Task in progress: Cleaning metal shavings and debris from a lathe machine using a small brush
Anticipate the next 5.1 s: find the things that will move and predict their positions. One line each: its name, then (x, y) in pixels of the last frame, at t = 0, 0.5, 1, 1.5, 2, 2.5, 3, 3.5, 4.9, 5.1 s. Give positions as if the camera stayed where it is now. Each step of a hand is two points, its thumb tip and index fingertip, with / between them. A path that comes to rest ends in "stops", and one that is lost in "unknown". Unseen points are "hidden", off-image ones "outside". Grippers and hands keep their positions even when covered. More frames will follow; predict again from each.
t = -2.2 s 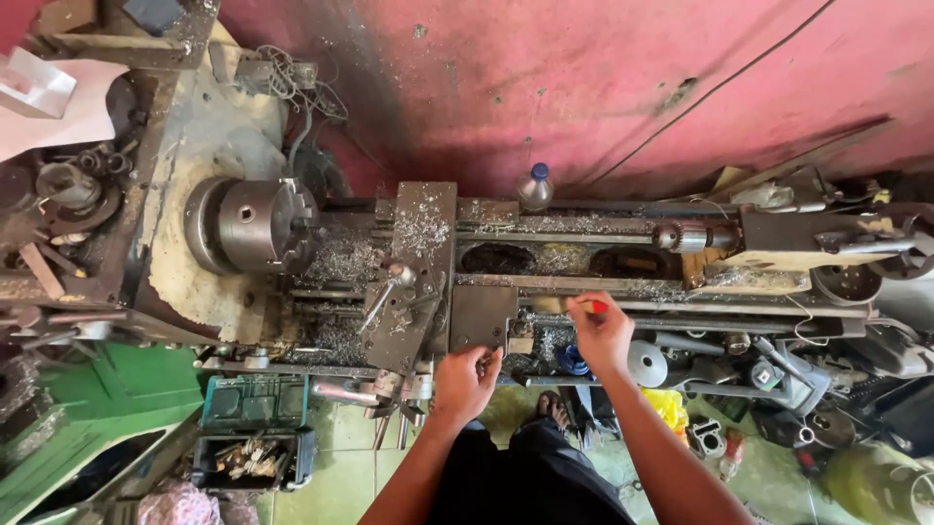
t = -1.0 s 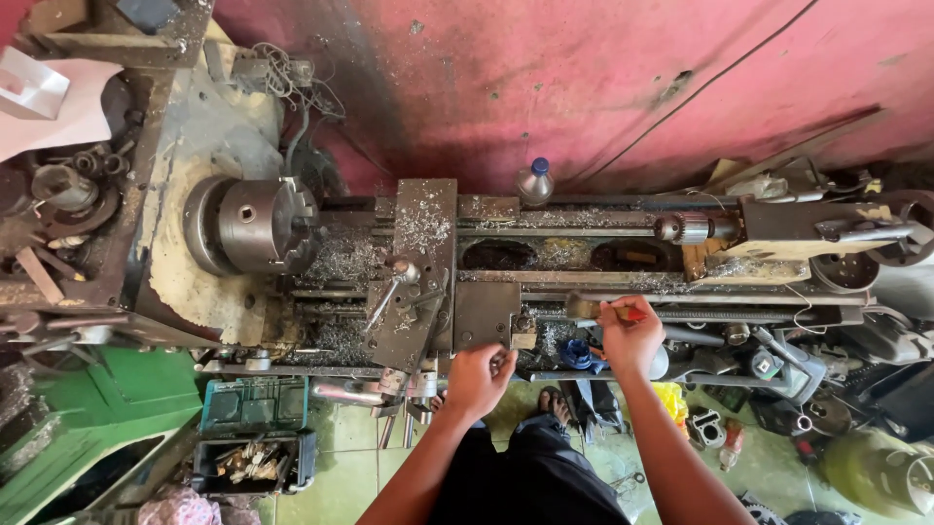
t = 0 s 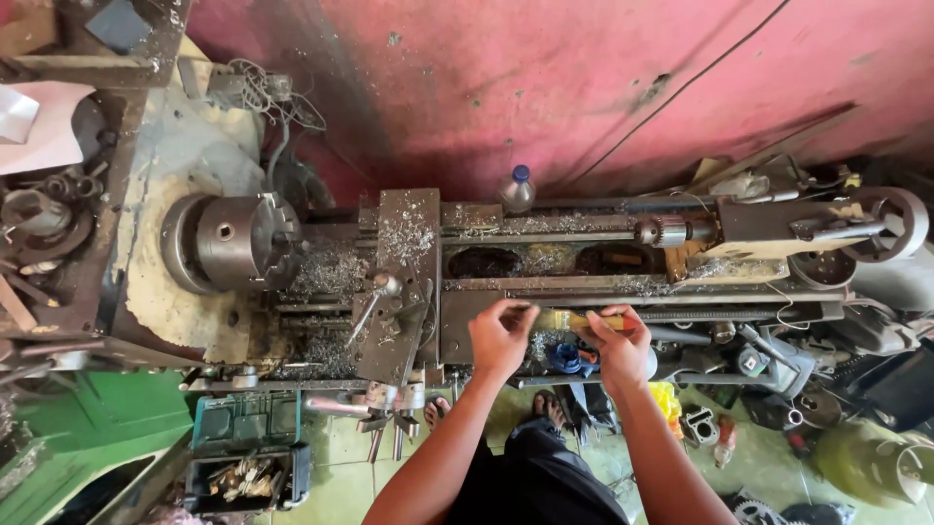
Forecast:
small paintbrush with red-tipped wooden handle: (581, 321) (587, 313) (562, 295) (506, 289) (489, 306) (483, 306) (491, 303) (496, 294) (491, 293) (499, 285)
left hand: (543, 312)/(537, 308) (515, 309)/(515, 303) (501, 360)/(493, 317) (501, 375)/(477, 333) (499, 395)/(500, 378) (492, 393)/(492, 384) (475, 380)/(478, 362) (497, 395)/(498, 377) (487, 390)/(488, 379) (489, 394)/(489, 381)
right hand: (590, 312)/(601, 314) (597, 309)/(609, 313) (568, 288)/(576, 293) (508, 276)/(519, 282) (494, 303)/(490, 295) (487, 298)/(486, 294) (492, 296)/(487, 293) (495, 290)/(496, 281) (487, 297)/(489, 290) (493, 289)/(499, 280)

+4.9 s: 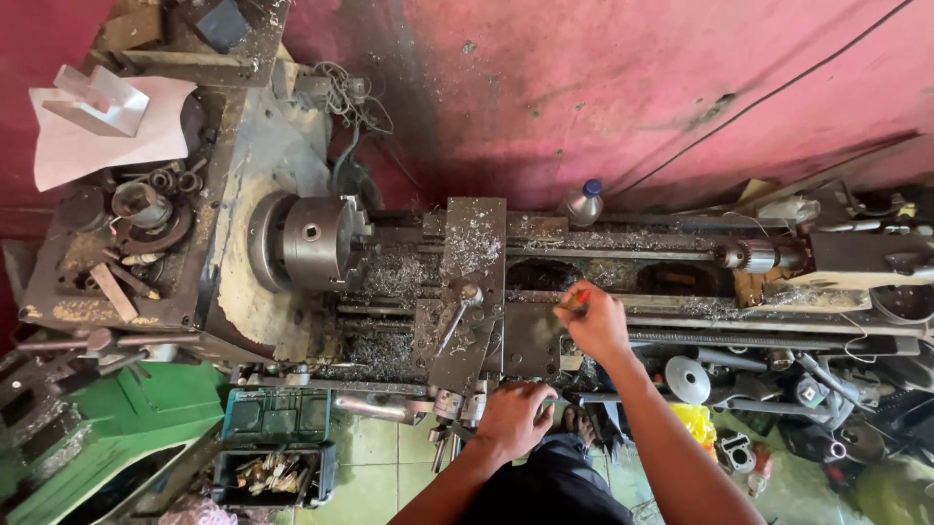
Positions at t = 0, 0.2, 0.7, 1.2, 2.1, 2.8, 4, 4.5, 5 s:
small paintbrush with red-tipped wooden handle: (563, 309) (575, 302) (576, 308) (563, 303) (559, 318) (610, 313) (570, 334) (580, 344) (584, 332)
left hand: (553, 408)/(554, 395) (555, 411)/(554, 398) (551, 417)/(555, 403) (545, 421)/(548, 407) (552, 420)/(557, 410) (565, 409)/(559, 370) (556, 414)/(544, 437) (540, 402)/(520, 359) (554, 399)/(506, 358)
right hand: (559, 313)/(561, 306) (568, 305)/(576, 297) (575, 305)/(571, 300) (561, 302)/(562, 294) (554, 316)/(559, 312) (608, 310)/(620, 307) (563, 336)/(568, 337) (587, 347)/(570, 344) (585, 325)/(587, 319)

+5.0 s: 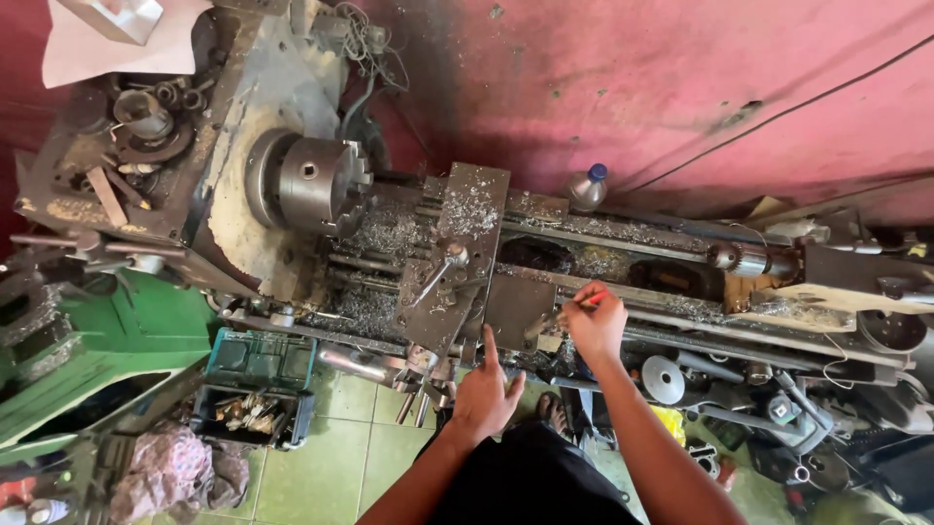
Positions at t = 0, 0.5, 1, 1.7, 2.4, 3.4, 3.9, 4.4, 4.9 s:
small paintbrush with red-tipped wooden handle: (566, 312) (548, 300) (556, 312) (567, 283) (613, 282) (551, 303) (586, 322) (562, 316) (533, 310)
left hand: (527, 372)/(486, 326) (527, 376)/(521, 369) (528, 379)/(518, 392) (530, 364)/(526, 370) (554, 344)/(548, 341) (493, 342)/(513, 338) (478, 326)/(509, 326) (479, 321)/(516, 324) (476, 327)/(531, 325)
right hand: (569, 305)/(571, 299) (546, 298)/(555, 297) (554, 308)/(560, 308) (566, 288)/(566, 285) (607, 274)/(613, 274) (550, 299)/(556, 296) (584, 310)/(579, 309) (566, 315)/(569, 306) (539, 307)/(548, 298)

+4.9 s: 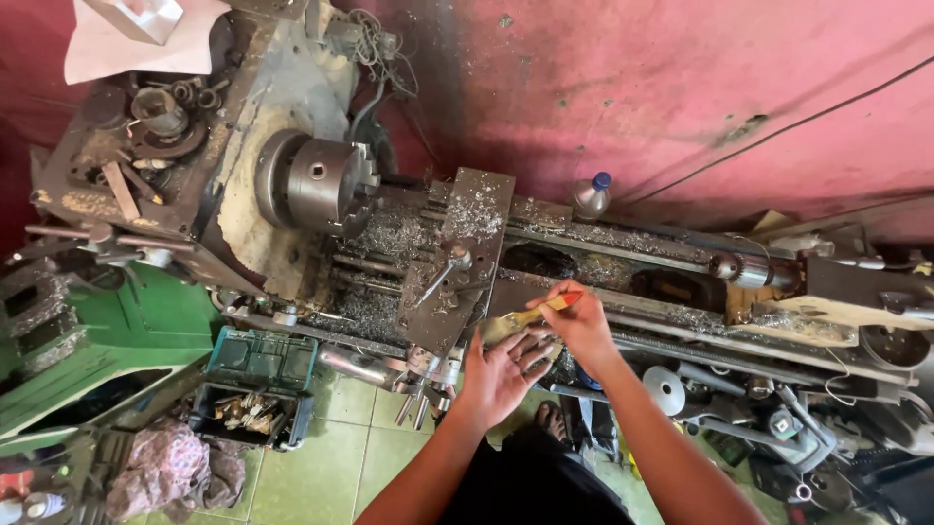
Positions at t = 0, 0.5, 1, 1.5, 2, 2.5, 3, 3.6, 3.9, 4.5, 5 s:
small paintbrush with red-tipped wooden handle: (531, 314) (546, 319) (524, 296) (555, 279) (516, 326) (546, 305) (551, 305) (519, 317) (511, 313) (527, 303) (511, 316)
left hand: (475, 329)/(529, 329) (470, 332)/(514, 339) (495, 354)/(505, 345) (489, 360)/(507, 353) (480, 370)/(501, 370) (495, 372)/(504, 363) (502, 377)/(509, 369) (504, 382)/(513, 378) (500, 373)/(494, 369) (512, 364)/(482, 334) (502, 385)/(494, 388)
right hand: (538, 311)/(547, 302) (554, 313)/(561, 301) (531, 289)/(531, 291) (558, 280)/(566, 271) (521, 317)/(524, 320) (544, 293)/(548, 298) (549, 297)/(555, 301) (521, 322)/(529, 329) (512, 317)/(514, 326) (530, 304)/(540, 308) (508, 320)/(520, 328)

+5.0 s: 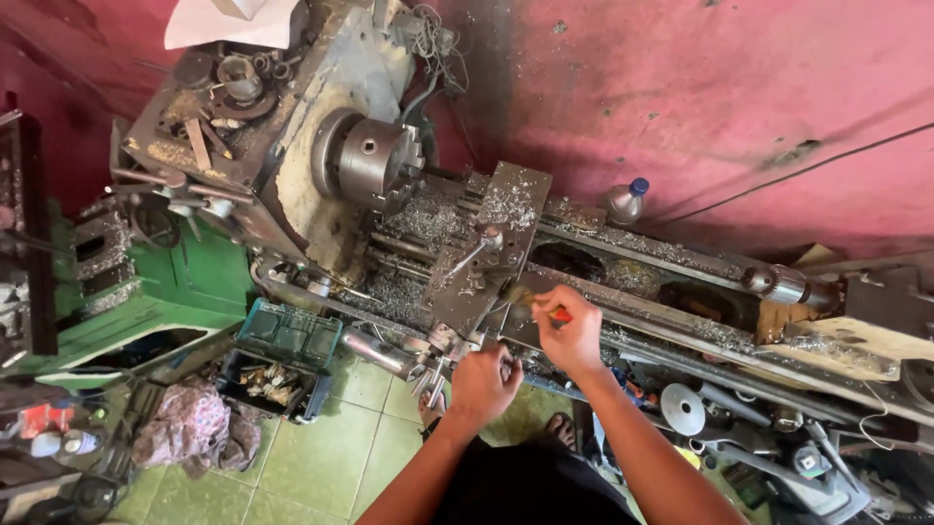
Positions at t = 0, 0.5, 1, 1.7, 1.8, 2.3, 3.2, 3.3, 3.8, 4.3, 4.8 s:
small paintbrush with red-tipped wooden handle: (536, 302) (511, 324) (542, 289) (549, 290) (535, 294) (520, 326) (558, 311) (574, 298) (570, 310) (571, 315) (585, 308)
left hand: (519, 371)/(511, 374) (513, 397)/(501, 402) (515, 411)/(506, 410) (516, 421)/(510, 417) (516, 421)/(509, 418) (514, 417)/(509, 415) (524, 381)/(520, 354) (535, 373)/(535, 335) (536, 386)/(542, 377) (522, 365)/(524, 341) (527, 344)/(526, 332)
right hand: (532, 306)/(543, 314) (515, 326)/(504, 327) (540, 290)/(553, 297) (548, 286)/(550, 294) (539, 300)/(546, 304) (528, 331)/(534, 336) (562, 320)/(563, 323) (576, 300)/(588, 311) (571, 308)/(580, 316) (574, 311)/(582, 320) (585, 312)/(596, 319)

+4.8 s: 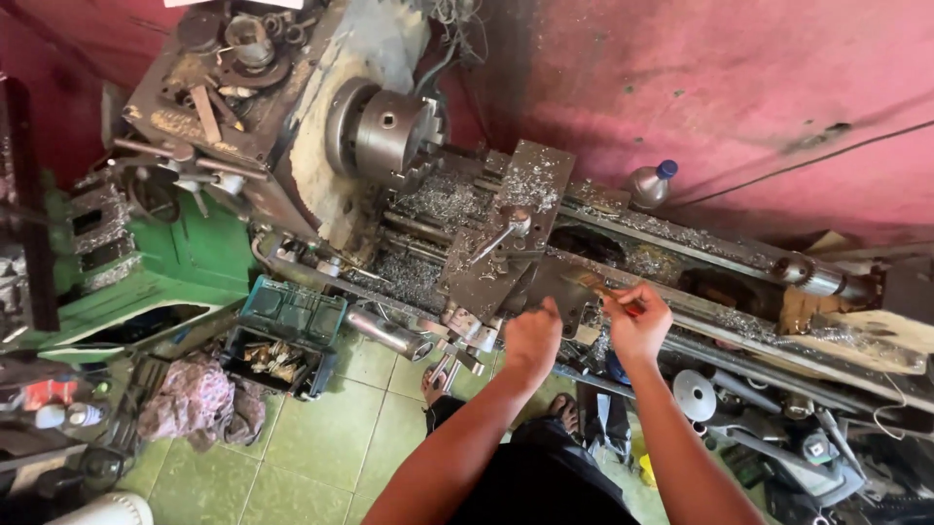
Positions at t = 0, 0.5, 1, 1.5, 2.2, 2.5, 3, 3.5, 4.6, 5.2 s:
small paintbrush with red-tipped wooden handle: (610, 295) (596, 304) (577, 292) (574, 299) (547, 328) (546, 323) (557, 308) (532, 305) (514, 302) (525, 294)
left hand: (547, 330)/(546, 317) (542, 323)/(536, 313) (542, 386)/(535, 386) (540, 376)/(530, 380) (549, 398)/(539, 401) (546, 396)/(541, 394) (523, 367)/(512, 377) (467, 329)/(460, 314) (487, 355)/(483, 334) (456, 337)/(453, 326)
right hand: (609, 299)/(621, 306) (597, 306)/(608, 310) (581, 299)/(589, 306) (576, 301)/(584, 310) (543, 323)/(564, 340) (550, 314)/(558, 323) (557, 303)/(571, 323) (546, 313)/(549, 327) (520, 300)/(544, 310) (530, 295)/(555, 311)

